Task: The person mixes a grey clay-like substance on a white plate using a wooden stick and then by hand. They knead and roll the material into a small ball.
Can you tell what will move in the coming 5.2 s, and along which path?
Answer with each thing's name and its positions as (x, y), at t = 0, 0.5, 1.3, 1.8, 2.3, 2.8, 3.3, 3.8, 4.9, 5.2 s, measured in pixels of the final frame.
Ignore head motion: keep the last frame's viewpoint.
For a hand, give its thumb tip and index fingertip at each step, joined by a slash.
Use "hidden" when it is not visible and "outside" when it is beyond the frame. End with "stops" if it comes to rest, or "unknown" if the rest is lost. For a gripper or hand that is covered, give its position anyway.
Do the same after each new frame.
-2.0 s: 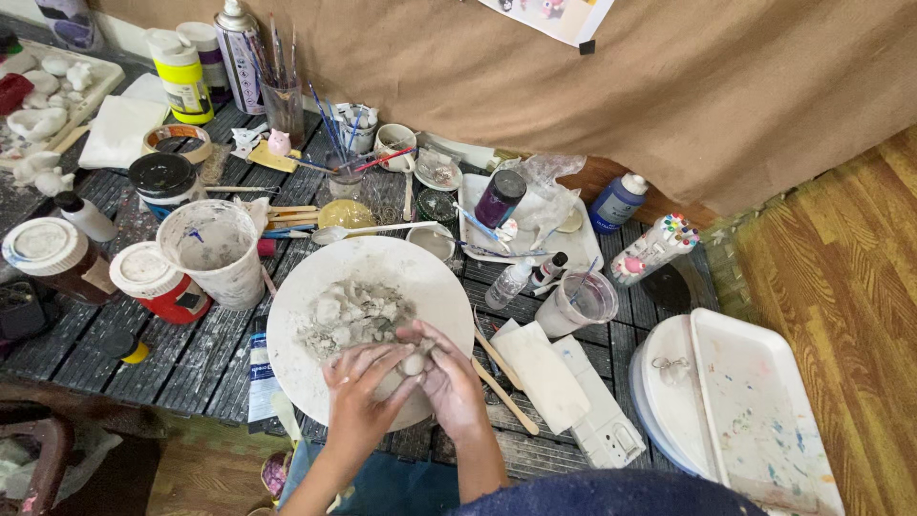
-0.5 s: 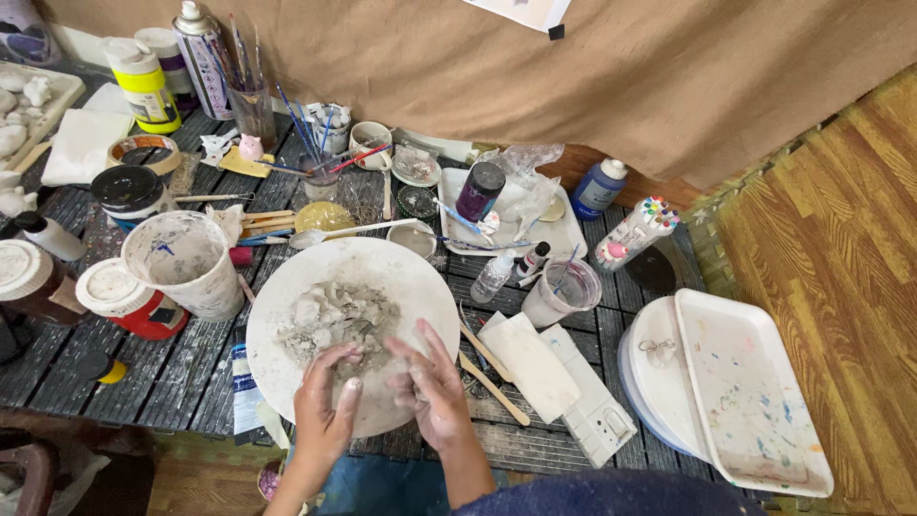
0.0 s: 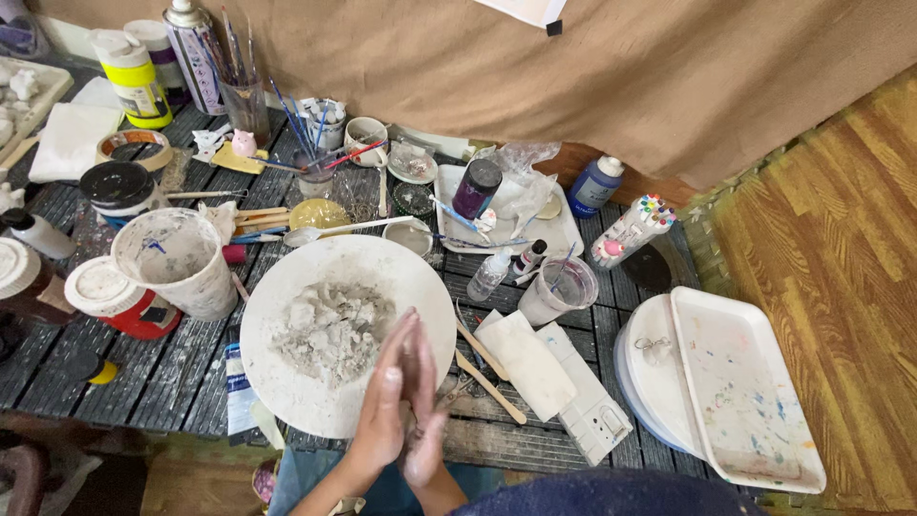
small grey clay ball: (387, 386) (373, 386) (433, 363) (408, 334) (412, 364) hidden hidden hidden (401, 398) (412, 411)
left hand: (397, 376)/(416, 332) (335, 357)/(370, 390) (362, 372)/(365, 334) (332, 372)/(336, 356) (332, 362)/(347, 339) (359, 377)/(394, 318) (366, 376)/(411, 345) (300, 369)/(359, 306) (320, 386)/(385, 323) (390, 392)/(403, 331)
right hand: (432, 394)/(427, 333) (440, 395)/(461, 340) (468, 335)/(437, 353) (409, 324)/(403, 316) (439, 335)/(421, 347) (411, 401)/(426, 325) (406, 423)/(423, 332) (340, 448)/(375, 335) (388, 426)/(416, 333) (419, 420)/(445, 328)

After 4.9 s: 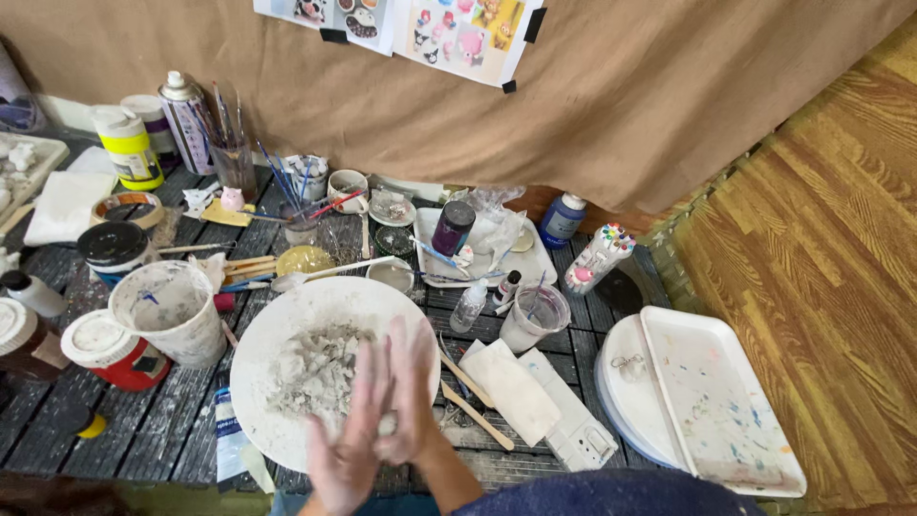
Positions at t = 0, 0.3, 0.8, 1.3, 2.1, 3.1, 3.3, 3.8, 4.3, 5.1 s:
small grey clay ball: (387, 424) (398, 436) (392, 426) hidden hidden (376, 412) (390, 422) (410, 422) stops
left hand: (309, 417)/(370, 355) (377, 419)/(387, 362) (324, 418)/(375, 345) (314, 402)/(375, 344) (318, 391)/(381, 342) (342, 379)/(403, 358) (352, 383)/(408, 359) (396, 431)/(405, 409) (401, 437)/(402, 410) (409, 444)/(412, 406)
right hand: (376, 451)/(398, 361) (405, 443)/(426, 355) (358, 419)/(403, 336) (347, 425)/(356, 378) (337, 497)/(352, 398) (397, 419)/(414, 374) (377, 435)/(390, 403) (400, 438)/(406, 404) (420, 424)/(407, 398) (432, 425)/(403, 412)

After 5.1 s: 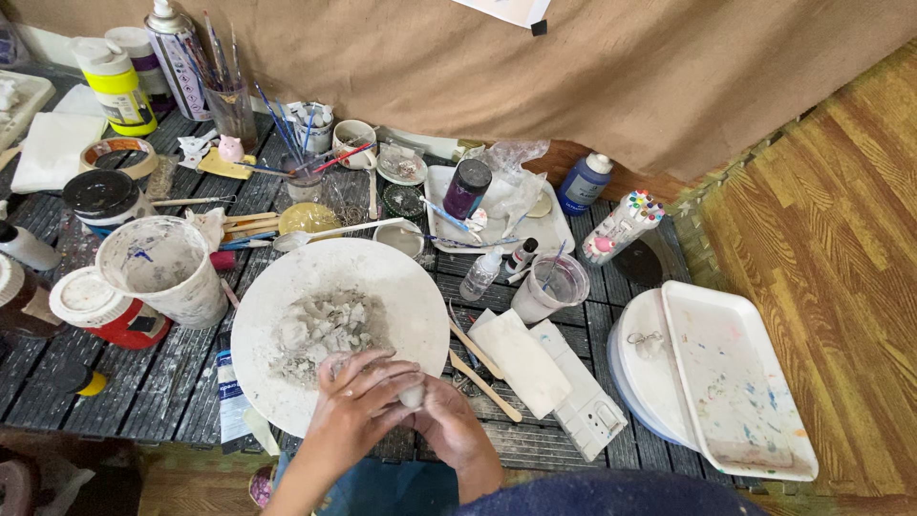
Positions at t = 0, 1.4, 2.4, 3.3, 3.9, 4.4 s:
small grey clay ball: (411, 394) (415, 399) (383, 402) hidden hidden (382, 390)
left hand: (411, 414)/(416, 376) (421, 415)/(419, 372) (358, 359)/(389, 329) (358, 371)/(402, 329) (341, 370)/(403, 335) (344, 345)/(403, 323)
right hand: (435, 393)/(405, 377) (432, 403)/(413, 382) (400, 417)/(404, 370) (401, 437)/(416, 336) (357, 450)/(370, 350) (400, 391)/(414, 346)

